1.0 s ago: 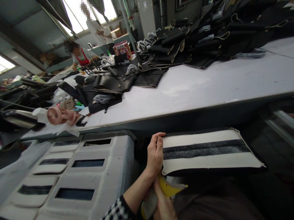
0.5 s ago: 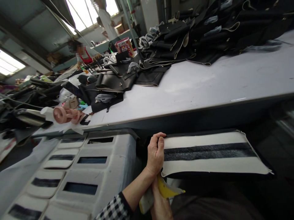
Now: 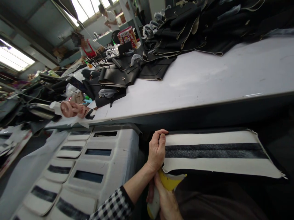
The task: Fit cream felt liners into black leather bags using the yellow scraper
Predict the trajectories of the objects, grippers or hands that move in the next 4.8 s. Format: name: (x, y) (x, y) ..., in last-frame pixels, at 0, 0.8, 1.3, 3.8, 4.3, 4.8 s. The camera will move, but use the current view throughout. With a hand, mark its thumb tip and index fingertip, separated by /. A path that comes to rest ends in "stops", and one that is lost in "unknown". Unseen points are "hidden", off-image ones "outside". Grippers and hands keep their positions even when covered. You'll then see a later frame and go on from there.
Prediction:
yellow scraper: (163, 187) (167, 184) (172, 179) (233, 82) stops
black leather bag with cream striped bottom: (216, 153) (217, 151) (216, 147) (209, 154) (204, 153) (200, 152)
left hand: (162, 134)/(167, 133) (163, 134)/(167, 133) (163, 134)/(168, 132) (161, 169)/(157, 145) (158, 165)/(162, 139) unknown
right hand: (156, 173)/(152, 185) (158, 172)/(154, 188) (162, 170)/(160, 191) unknown

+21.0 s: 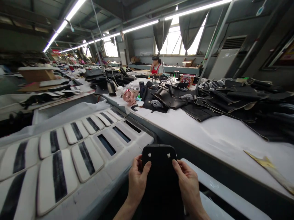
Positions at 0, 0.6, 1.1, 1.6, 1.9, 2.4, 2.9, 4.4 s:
black leather bag with cream striped bottom: (160, 147) (165, 147) (174, 148) (177, 147) (176, 147) (176, 147) hidden hidden
black base panel with four studs: (160, 185) (168, 186) (172, 185) (176, 179) (176, 181) (176, 181) (176, 181) (173, 179)
left hand: (148, 162)/(146, 158) (155, 163)/(155, 161) (161, 158)/(161, 157) (163, 157)/(162, 155) (163, 157)/(162, 155) (163, 157)/(162, 155) (162, 156)/(161, 152) (162, 147)/(166, 143)
right hand: (174, 162)/(170, 161) (180, 162)/(178, 163) (183, 162)/(181, 163) (194, 159)/(192, 160) (194, 159)/(192, 161) (197, 152)/(197, 155) (215, 167)/(209, 162) (187, 173)/(191, 164)

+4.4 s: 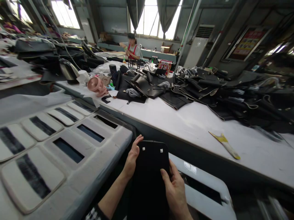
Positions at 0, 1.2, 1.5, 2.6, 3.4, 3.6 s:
black leather bag with cream striped bottom: hidden (158, 165) (151, 175) hidden hidden hidden
black base panel with four studs: (149, 180) (138, 214) outside (137, 208) (140, 202) (142, 202)
left hand: (137, 147)/(142, 140) (153, 165)/(157, 150) (153, 165)/(158, 151) (131, 141)/(148, 144) (144, 148)/(149, 145) (145, 148)/(149, 145)
right hand: (164, 169)/(168, 157) (152, 185)/(143, 177) outside (143, 157)/(141, 157) (146, 152)/(144, 155) (147, 150)/(147, 152)

